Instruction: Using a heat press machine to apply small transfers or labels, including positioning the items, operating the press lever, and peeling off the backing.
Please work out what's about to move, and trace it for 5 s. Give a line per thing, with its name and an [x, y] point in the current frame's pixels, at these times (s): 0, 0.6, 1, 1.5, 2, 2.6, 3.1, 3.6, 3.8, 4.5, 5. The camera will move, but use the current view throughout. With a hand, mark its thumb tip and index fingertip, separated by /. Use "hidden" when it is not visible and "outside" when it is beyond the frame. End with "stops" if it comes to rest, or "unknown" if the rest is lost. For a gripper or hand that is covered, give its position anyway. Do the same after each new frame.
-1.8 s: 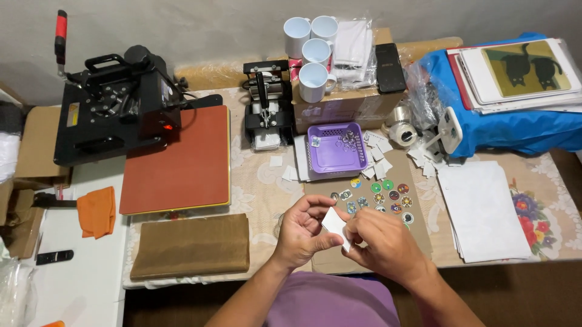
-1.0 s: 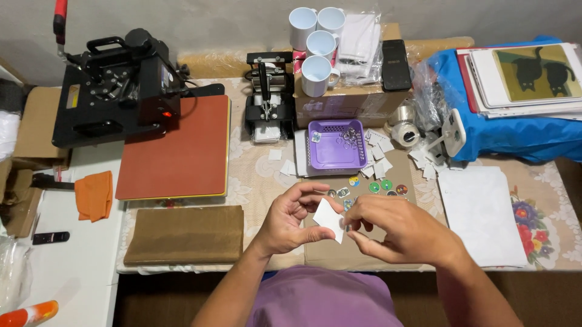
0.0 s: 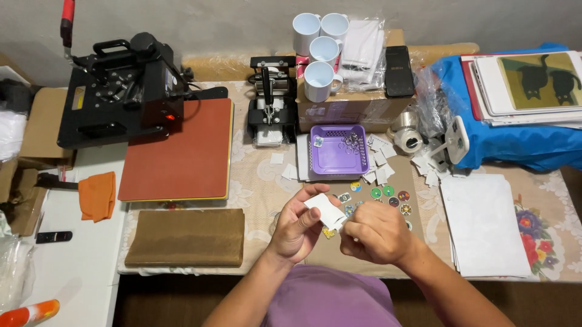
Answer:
folded white transfer paper: [325, 211] [339, 210] [346, 208] [352, 209] [344, 199] [326, 219] [336, 216] [372, 206] [428, 182] hidden hidden
green dog tag: hidden hidden hidden hidden [395, 228] [358, 226] [365, 237] stops
rectangular white transfer packet: [289, 172] [289, 172] [289, 172] [289, 172] [289, 172] [289, 172] [289, 172] [289, 172] [289, 172] [281, 172] [230, 168]
left hand: [317, 209]/[326, 187] [340, 214]/[340, 192] [346, 210]/[348, 188] [354, 211]/[353, 190] [342, 197]/[340, 184] [325, 215]/[319, 208] [340, 217]/[329, 203] [361, 224]/[356, 196] [352, 229]/[351, 211] [271, 228]/[269, 225] [175, 235]/[174, 233]
right hand: [342, 227]/[345, 233] [363, 225]/[359, 220] [368, 222]/[363, 224] [374, 220]/[374, 220] [397, 223]/[400, 223] [369, 225]/[367, 224] [370, 225]/[370, 221] [378, 211]/[380, 205] [427, 190]/[441, 193] [281, 184]/[284, 172] [272, 173]/[280, 163]

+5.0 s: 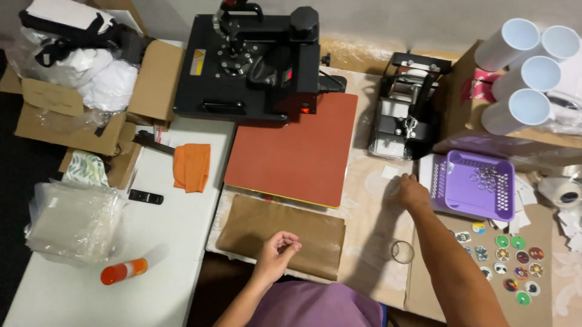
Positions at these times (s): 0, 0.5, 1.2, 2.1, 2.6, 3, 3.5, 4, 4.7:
rectangular white transfer packet: [357, 180] [301, 163] [297, 161] stops
square white transfer packet: hidden [395, 197] hidden [304, 135] stops
square white transfer packet: [389, 172] [389, 172] [389, 172] [389, 172] [389, 171] [371, 163] [277, 141] stops
left hand: [299, 245]/[297, 242] [296, 218]/[295, 212] [307, 168]/[291, 159] [296, 173]/[285, 159] [299, 176]/[288, 162] [294, 179]/[278, 164] [270, 171]/[259, 161] [254, 169]/[246, 164] [210, 234]/[211, 235]
right hand: [393, 193]/[402, 183] [298, 179]/[302, 148] [398, 208]/[399, 190] [306, 148]/[309, 127] [376, 174]/[402, 169] [360, 165]/[384, 158] [284, 156]/[289, 135] [324, 236]/[340, 227] [345, 247]/[343, 247]

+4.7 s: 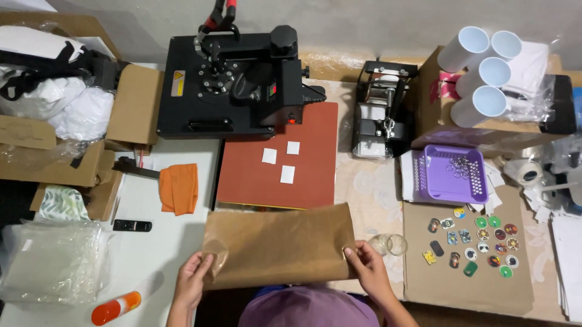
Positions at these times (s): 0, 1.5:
brown Teflon sheet: [278, 247] [278, 173]
left hand: [211, 257]/[211, 258] [225, 162]/[222, 156]
right hand: [348, 250]/[345, 251] [331, 145]/[344, 139]

